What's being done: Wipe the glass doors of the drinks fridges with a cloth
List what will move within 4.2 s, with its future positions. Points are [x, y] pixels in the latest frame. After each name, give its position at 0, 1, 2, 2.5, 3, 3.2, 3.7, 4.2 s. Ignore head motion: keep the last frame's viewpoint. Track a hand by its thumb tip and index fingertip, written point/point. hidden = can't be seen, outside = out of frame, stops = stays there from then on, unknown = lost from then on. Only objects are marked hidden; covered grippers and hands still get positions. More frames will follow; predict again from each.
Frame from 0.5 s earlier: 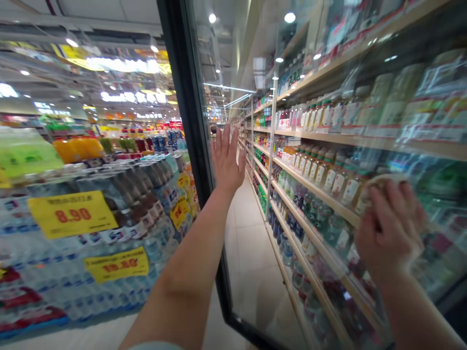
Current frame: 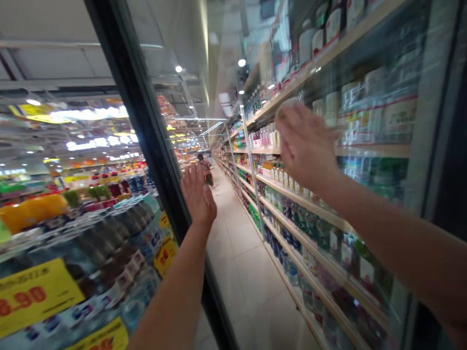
crumpled light-coloured cloth: [289, 109] [308, 25] [277, 58] [275, 55] [253, 82] [279, 21] [255, 48] [239, 83]
black-framed glass fridge door: [292, 209] [295, 211] [292, 210] [292, 207] [285, 206] [287, 209] [285, 200] [284, 205]
left hand: [206, 186]/[201, 165] [188, 128]/[170, 108] [186, 128]/[173, 108] [179, 107]/[163, 84] [182, 103]/[163, 87] [183, 104]/[164, 88] [181, 109]/[167, 89] [182, 112]/[168, 90]
right hand: [285, 149]/[273, 129] [303, 67]/[288, 41] [284, 66]/[265, 51] [281, 70]/[263, 47] [265, 92]/[249, 91] [277, 47]/[262, 29] [261, 71]/[243, 67] [256, 99]/[234, 96]

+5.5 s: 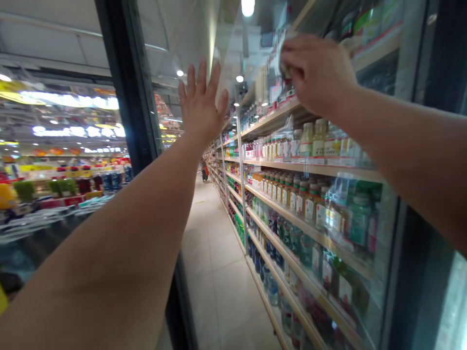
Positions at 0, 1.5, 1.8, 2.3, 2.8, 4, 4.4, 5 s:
crumpled light-coloured cloth: [287, 54] [301, 52] [275, 83] [288, 72] [284, 85] [248, 127] [239, 125] [220, 119]
black-framed glass fridge door: [270, 209] [265, 192] [263, 185] [260, 180] [256, 179] [237, 177] [250, 173] [249, 192]
left hand: [224, 97]/[217, 64] [225, 101]/[217, 71] [223, 102]/[217, 72] [227, 99]/[219, 74] [229, 99]/[221, 76] [234, 126]/[243, 115] unknown
right hand: [285, 84]/[269, 79] [301, 86]/[281, 74] [287, 101]/[267, 92] [287, 93]/[270, 77] [292, 97]/[282, 81] [262, 151]/[267, 123] [275, 161]/[283, 136] [276, 162]/[282, 137]

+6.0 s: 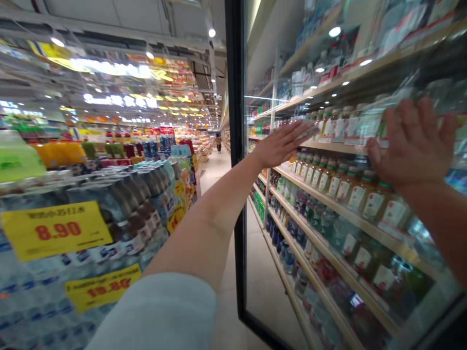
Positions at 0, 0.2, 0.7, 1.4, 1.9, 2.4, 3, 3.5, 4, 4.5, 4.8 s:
crumpled light-coloured cloth: [306, 130] [289, 107] [309, 129] [293, 81] [290, 72] [326, 115] [330, 102] [317, 78] [323, 106] [343, 129] [346, 83]
black-framed glass fridge door: [328, 180] [328, 181] [328, 178] [336, 172] [339, 173] [350, 171] [346, 169] [342, 171] [341, 171] [338, 172] [336, 168]
left hand: [297, 149]/[311, 132] [296, 131]/[295, 108] [307, 150]/[315, 129] [297, 112]/[303, 83] [300, 99]/[300, 70] [322, 147]/[333, 113] [329, 135]/[339, 108] [328, 112]/[321, 84] [327, 136]/[329, 106] [332, 158]/[352, 132] [358, 104]/[365, 76]
right hand: [379, 138]/[369, 125] [402, 130]/[386, 111] [369, 141]/[388, 110] [380, 140]/[394, 106] [379, 140]/[388, 106] [380, 140]/[383, 106] [377, 141]/[382, 107] [378, 138]/[385, 107] stops

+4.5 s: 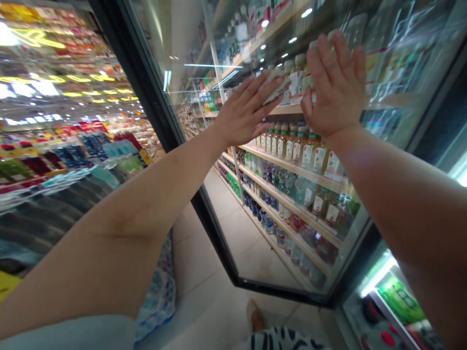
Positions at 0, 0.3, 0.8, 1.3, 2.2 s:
crumpled light-coloured cloth: [273, 86] [264, 19] [269, 105] [263, 135] [220, 68]
left hand: [270, 122]/[283, 88] [282, 50]/[283, 8] [264, 133]/[276, 101] [260, 160]/[274, 140] [239, 110]/[237, 75]

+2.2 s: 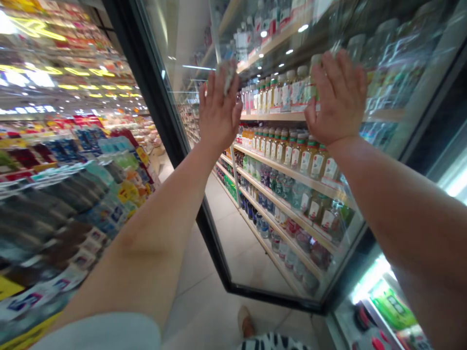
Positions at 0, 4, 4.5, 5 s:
crumpled light-coloured cloth: [228, 76] hidden hidden [238, 84]

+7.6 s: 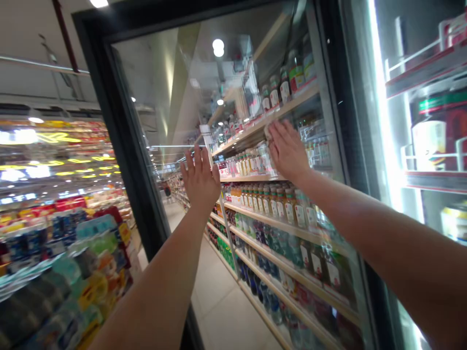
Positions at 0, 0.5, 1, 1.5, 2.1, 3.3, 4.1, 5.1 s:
crumpled light-coloured cloth: [271, 132] [240, 158] [240, 139] [252, 131] [257, 148] [315, 133] [264, 136] [238, 134]
black-framed glass fridge door: [263, 224] [254, 221] [257, 218] [256, 215] [252, 215] [258, 214] [258, 216] [263, 212]
right hand: [270, 147]/[264, 129] [249, 165]/[238, 149] [246, 156]/[234, 139] [253, 148]/[245, 130] [266, 157]/[255, 140] [313, 141]/[320, 120] [268, 149]/[259, 130] [244, 152]/[232, 136]

